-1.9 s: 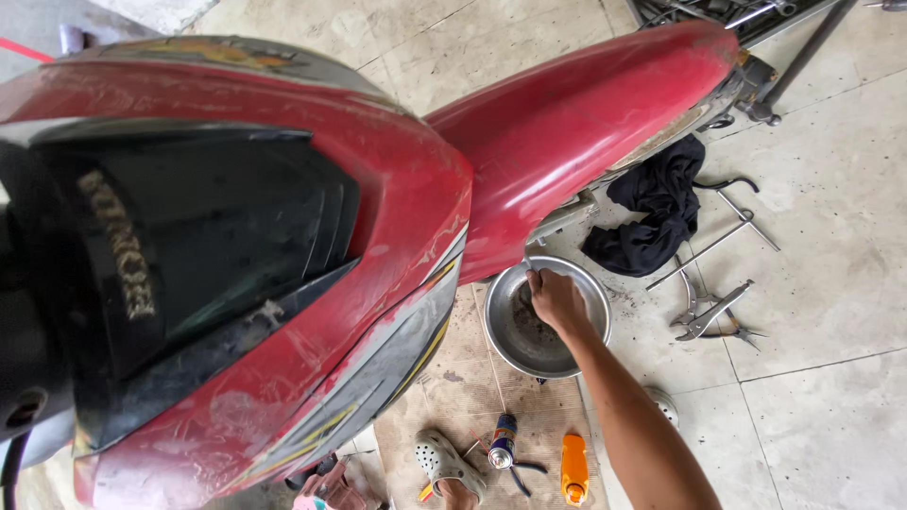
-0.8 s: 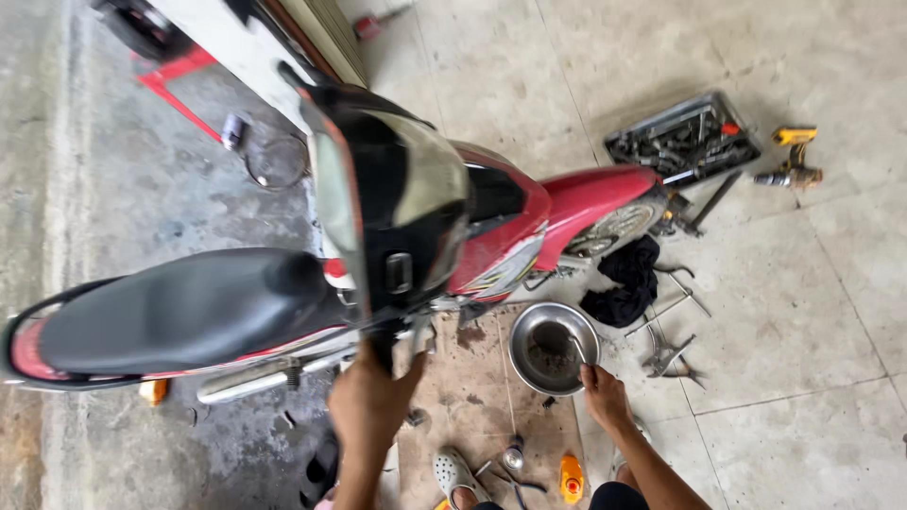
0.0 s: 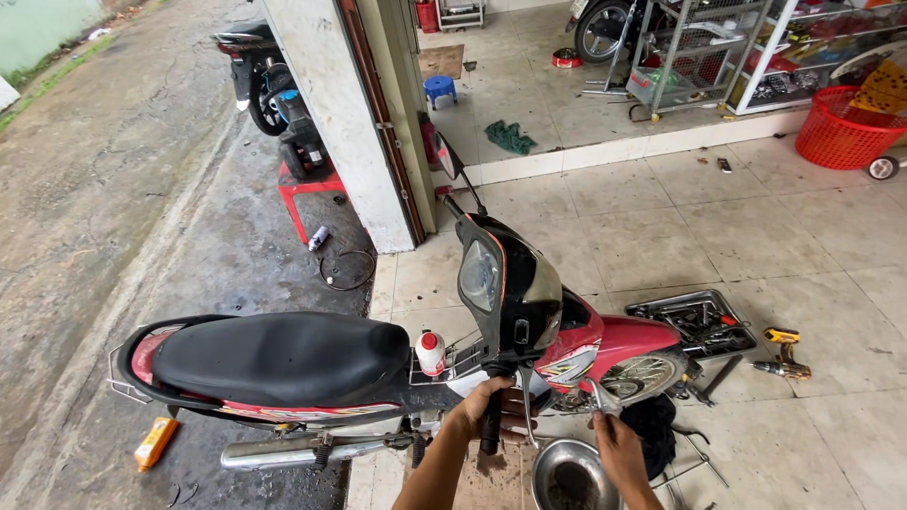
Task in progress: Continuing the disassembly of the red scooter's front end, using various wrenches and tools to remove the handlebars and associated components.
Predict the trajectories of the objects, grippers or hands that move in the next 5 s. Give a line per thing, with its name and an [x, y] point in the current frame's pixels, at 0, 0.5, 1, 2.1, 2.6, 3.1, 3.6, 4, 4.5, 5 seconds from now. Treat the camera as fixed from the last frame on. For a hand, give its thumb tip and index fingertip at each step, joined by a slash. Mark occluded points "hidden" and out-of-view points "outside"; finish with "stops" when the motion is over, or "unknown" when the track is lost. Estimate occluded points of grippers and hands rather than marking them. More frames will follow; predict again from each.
silver L-shaped socket wrench: [597, 401] [604, 411] [594, 411] [590, 412] [593, 410] [598, 414] [636, 409] [632, 415] [627, 414] [620, 416]
right hand: [595, 416]/[586, 432] [601, 428]/[595, 447] [591, 426]/[585, 447] [588, 430]/[580, 450] [593, 430]/[585, 451] [598, 433]/[594, 453] [636, 428]/[626, 446] [633, 433]/[625, 452] [627, 430]/[620, 449] [622, 434]/[615, 452]

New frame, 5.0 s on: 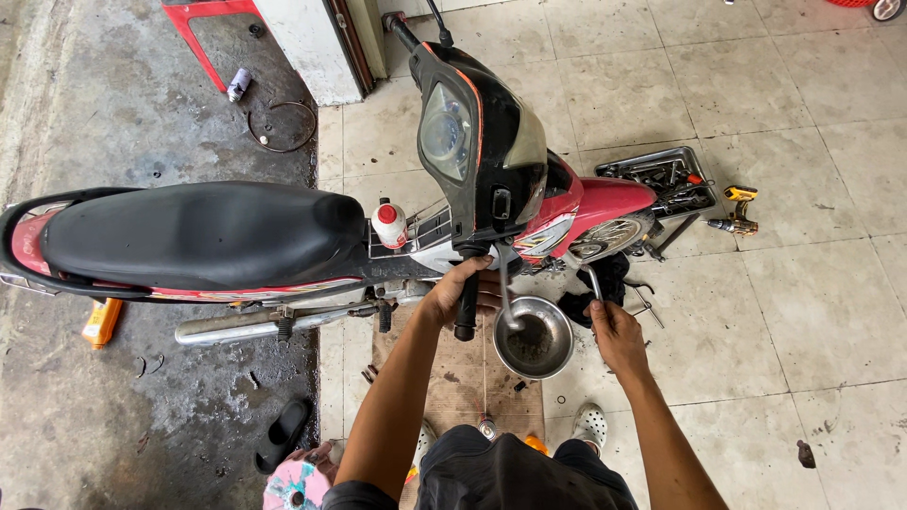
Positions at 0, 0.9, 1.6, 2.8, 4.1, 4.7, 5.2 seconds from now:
silver L-shaped socket wrench: [597, 289] [592, 292] [588, 292] [577, 296] [538, 294] [523, 290] [539, 292]
left hand: [495, 264]/[506, 285] [501, 268]/[517, 286] [501, 272]/[511, 286] [495, 273]/[496, 284] [489, 264]/[474, 279] stops
right hand: [597, 306]/[587, 323] [591, 309]/[581, 325] [589, 307]/[578, 324] [570, 314]/[569, 337] [506, 309]/[504, 302] [494, 298]/[497, 301] [508, 305]/[506, 303]

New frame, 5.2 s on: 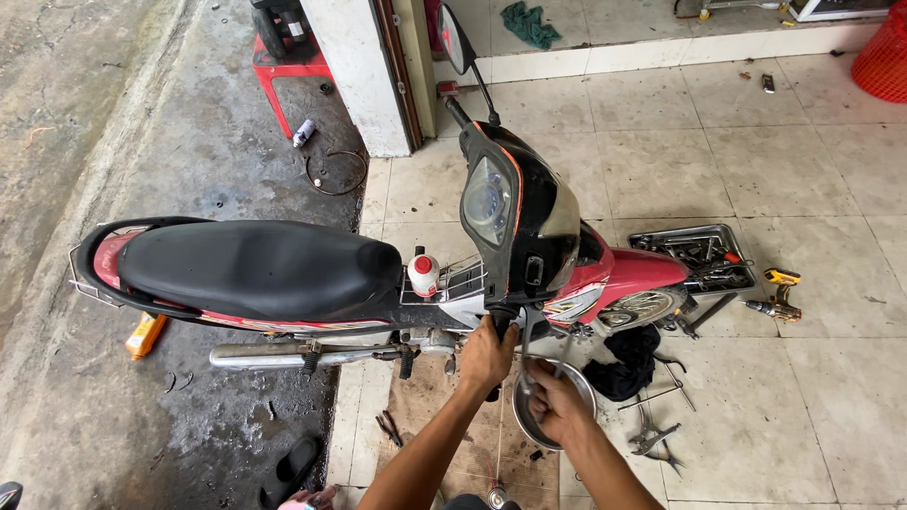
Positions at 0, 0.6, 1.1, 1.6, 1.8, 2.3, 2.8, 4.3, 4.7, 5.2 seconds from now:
silver L-shaped socket wrench: [561, 361] [547, 351] [571, 360] [545, 352] [568, 359] [549, 353] [570, 356] [564, 349] [572, 350] [551, 347]
right hand: [530, 370]/[527, 368] [517, 358]/[522, 365] [535, 372]/[540, 371] [512, 357]/[522, 363] [530, 364]/[538, 373] [515, 363]/[514, 362] [531, 368]/[532, 369] [530, 360]/[539, 364] [532, 358]/[542, 366] [514, 353]/[525, 361]

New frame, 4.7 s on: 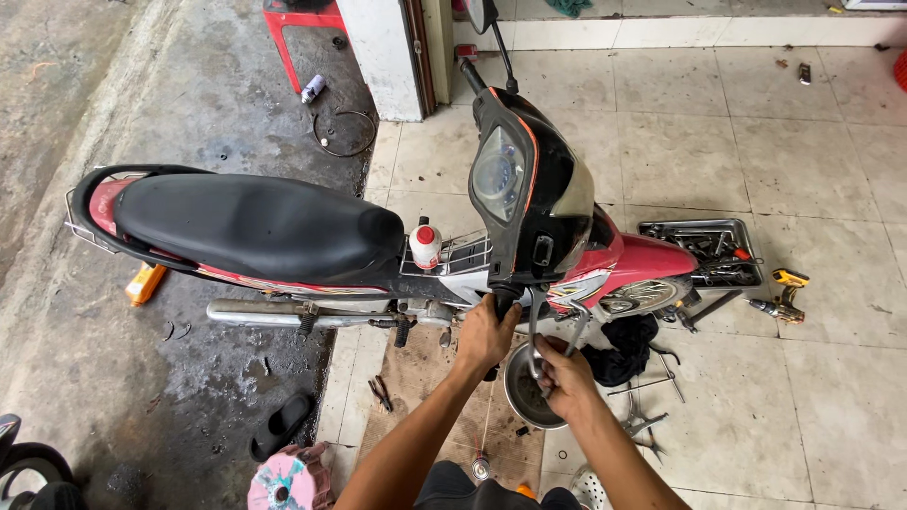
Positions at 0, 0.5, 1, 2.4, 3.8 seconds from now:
silver L-shaped socket wrench: [575, 337] [554, 331] [578, 338] [579, 344] [561, 333]
right hand: [534, 341]/[543, 350] [516, 334]/[526, 343] [536, 347]/[546, 349] [538, 349]/[545, 352] [524, 336]/[534, 354]

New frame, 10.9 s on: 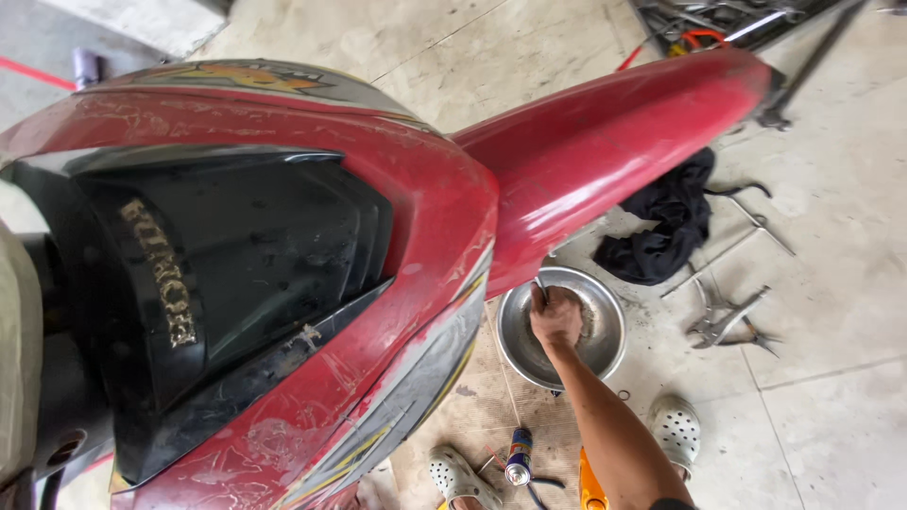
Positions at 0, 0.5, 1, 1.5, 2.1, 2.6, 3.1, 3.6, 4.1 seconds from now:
silver L-shaped socket wrench: [541, 288] [541, 311] [603, 414] outside outside outside outside outside outside
right hand: [531, 293]/[545, 314] [543, 324]/[552, 344] [601, 439]/[589, 441] outside outside outside outside outside outside

